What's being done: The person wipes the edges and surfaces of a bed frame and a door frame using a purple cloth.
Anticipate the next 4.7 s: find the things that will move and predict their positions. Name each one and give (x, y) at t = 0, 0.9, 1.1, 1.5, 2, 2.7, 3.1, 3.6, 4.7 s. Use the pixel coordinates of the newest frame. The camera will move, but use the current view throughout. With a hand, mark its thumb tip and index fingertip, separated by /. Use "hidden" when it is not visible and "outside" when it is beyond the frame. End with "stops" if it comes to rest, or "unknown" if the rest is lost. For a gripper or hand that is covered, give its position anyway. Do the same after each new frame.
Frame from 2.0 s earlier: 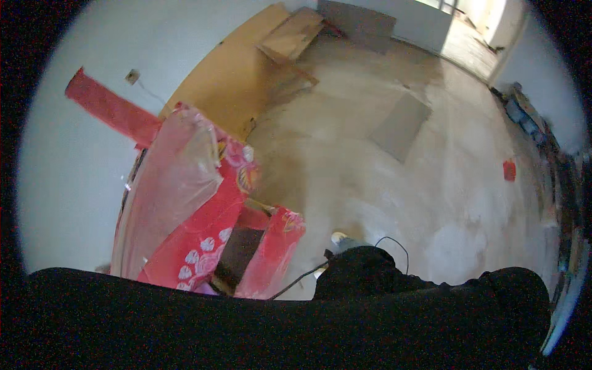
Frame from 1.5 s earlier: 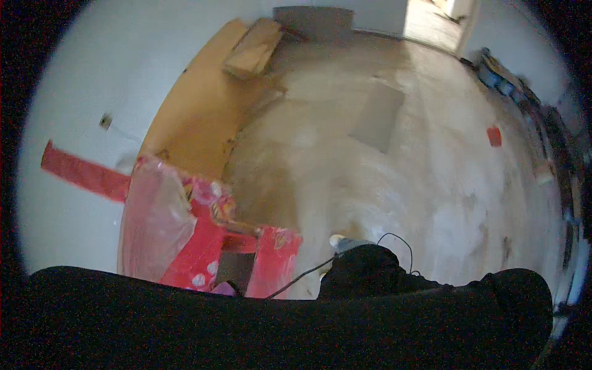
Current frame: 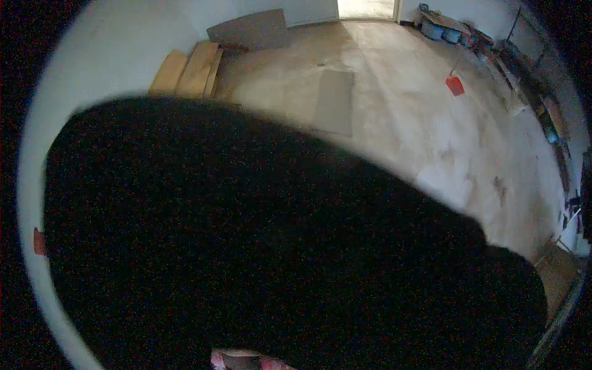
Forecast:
purple cloth: (218, 362) (240, 341) (244, 347) (234, 288) (225, 298) (232, 319) (238, 263) (223, 297) (227, 307)
left hand: (231, 318)/(220, 326) (250, 357)/(244, 366) (255, 362)/(250, 369) (232, 313)/(225, 306) (227, 312)/(217, 317) (227, 331)/(225, 337) (230, 276)/(221, 278) (229, 307)/(226, 315) (232, 317)/(225, 328)

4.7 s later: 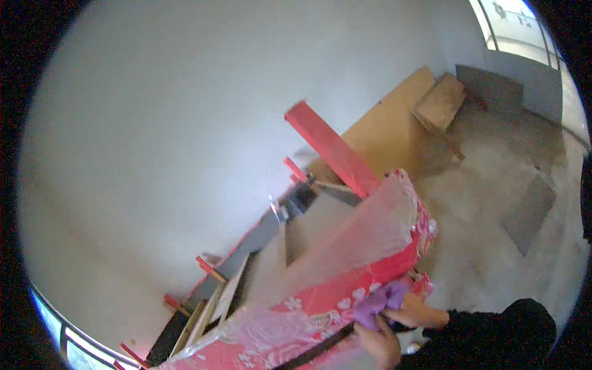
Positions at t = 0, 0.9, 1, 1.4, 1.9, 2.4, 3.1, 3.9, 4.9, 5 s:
purple cloth: (379, 303) (421, 286) (418, 285) (355, 323) (351, 328) (414, 286) (337, 345) (410, 292) (550, 307) (552, 307)
left hand: (378, 314)/(357, 314) (412, 296)/(392, 289) (409, 297)/(388, 290) (351, 336)/(330, 336) (347, 339)/(329, 340) (405, 296)/(392, 287) (333, 356)/(312, 357) (391, 308)/(386, 297) (539, 301)/(536, 292) (543, 300)/(540, 292)
right hand: (381, 311)/(379, 300) (426, 293)/(425, 277) (423, 292)/(424, 278) (359, 334)/(363, 322) (357, 334)/(359, 320) (415, 292)/(419, 278) (343, 353)/(353, 347) (412, 296)/(414, 284) (557, 304)/(555, 300) (559, 302)/(558, 296)

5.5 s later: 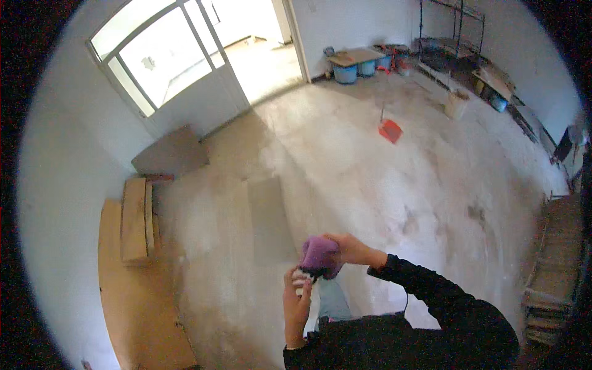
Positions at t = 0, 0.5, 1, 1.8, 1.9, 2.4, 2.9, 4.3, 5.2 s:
purple cloth: (321, 256) (391, 193) (323, 78) (285, 41) (282, 42) (258, 37) (252, 36) (189, 62) (154, 86)
left hand: (311, 283)/(305, 274) (295, 112)/(293, 110) (295, 59)/(287, 58) (282, 42)/(283, 42) (280, 42)/(281, 42) (257, 38)/(257, 37) (249, 38)/(249, 37) (190, 62)/(188, 65) (155, 85)/(154, 87)
right hand: (327, 262)/(319, 245) (389, 186)/(392, 187) (324, 78)/(324, 76) (300, 37)/(303, 39) (298, 37)/(300, 40) (259, 36)/(259, 37) (254, 35)/(254, 34) (189, 59)/(187, 61) (153, 84)/(152, 87)

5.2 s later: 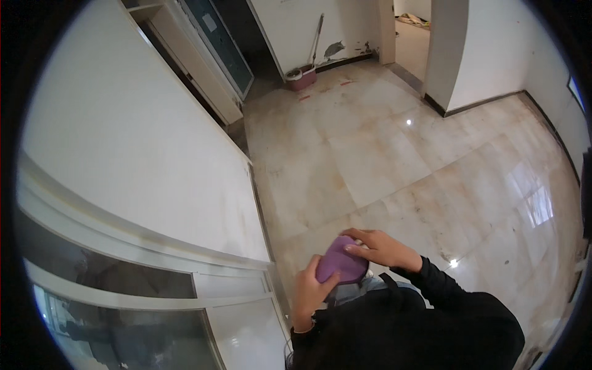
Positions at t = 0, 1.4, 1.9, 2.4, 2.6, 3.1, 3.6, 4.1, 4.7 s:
purple cloth: (341, 262) (260, 83) (250, 100) (230, 86) (222, 84) (204, 90) (201, 99) (201, 94) (179, 90)
left hand: (342, 272)/(328, 263) (259, 84)/(253, 88) (254, 104)/(248, 111) (230, 85)/(225, 90) (222, 83)/(218, 89) (202, 89)/(198, 93) (199, 101)/(199, 107) (199, 95)/(200, 101) (192, 111)/(193, 113)
right hand: (349, 251)/(347, 237) (262, 78)/(264, 84) (251, 90)/(248, 95) (232, 82)/(236, 87) (223, 79)/(227, 85) (205, 86)/(212, 91) (202, 92)/(203, 98) (203, 86)/(206, 92) (182, 84)/(185, 88)

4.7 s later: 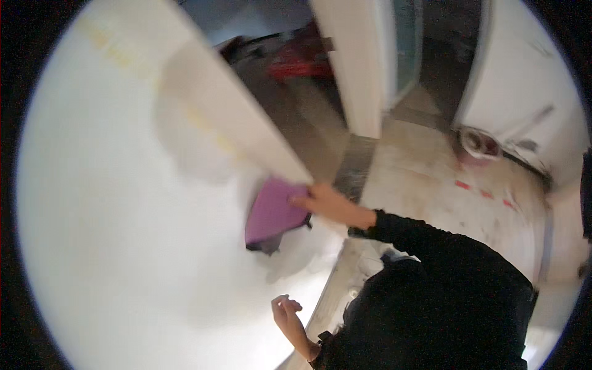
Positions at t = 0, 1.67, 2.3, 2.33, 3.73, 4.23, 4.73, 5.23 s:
purple cloth: (276, 214) (264, 290) (240, 331) (242, 332) (246, 301) (262, 248) (238, 268) (257, 250)
left hand: (288, 299)/(291, 298) (274, 310)/(270, 306) (241, 346)/(251, 339) (240, 346)/(250, 340) (242, 317)/(246, 314) (254, 266)/(261, 270) (225, 292)/(225, 285) (246, 266)/(240, 265)
right hand: (293, 201)/(300, 205) (293, 277)/(301, 278) (253, 321)/(265, 309) (250, 323)/(263, 311) (253, 292)/(271, 283) (273, 244)/(283, 236) (254, 272)/(273, 264) (273, 251)/(295, 250)

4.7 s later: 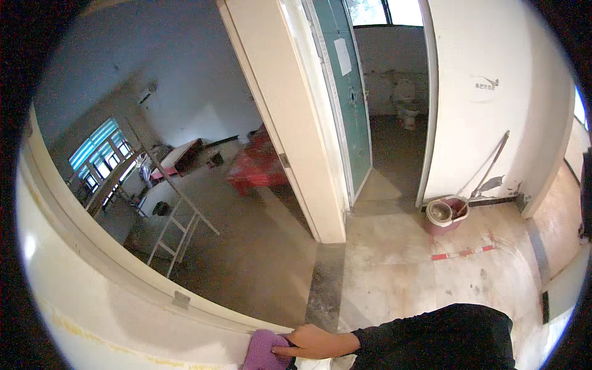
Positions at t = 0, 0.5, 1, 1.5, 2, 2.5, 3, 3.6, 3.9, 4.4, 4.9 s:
purple cloth: (265, 352) (276, 338) (280, 329) (286, 320) (272, 322) (271, 323) (271, 317) (267, 321) (260, 321) (258, 325) (275, 331)
left hand: (262, 369)/(257, 366) (274, 348)/(266, 350) (275, 337)/(284, 346) (276, 328)/(282, 335) (280, 325)/(283, 332) (277, 321)/(277, 327) (262, 326)/(270, 342) (265, 343)/(264, 348) (252, 336)/(265, 346) (250, 336)/(265, 349) (273, 341)/(276, 352)
right hand: (279, 352)/(289, 346) (287, 337)/(303, 334) (290, 325)/(294, 314) (301, 322)/(294, 300) (285, 320)/(280, 299) (283, 316)/(280, 297) (281, 310)/(273, 292) (279, 319)/(268, 288) (271, 318)/(256, 294) (268, 335)/(259, 303) (282, 337)/(281, 312)

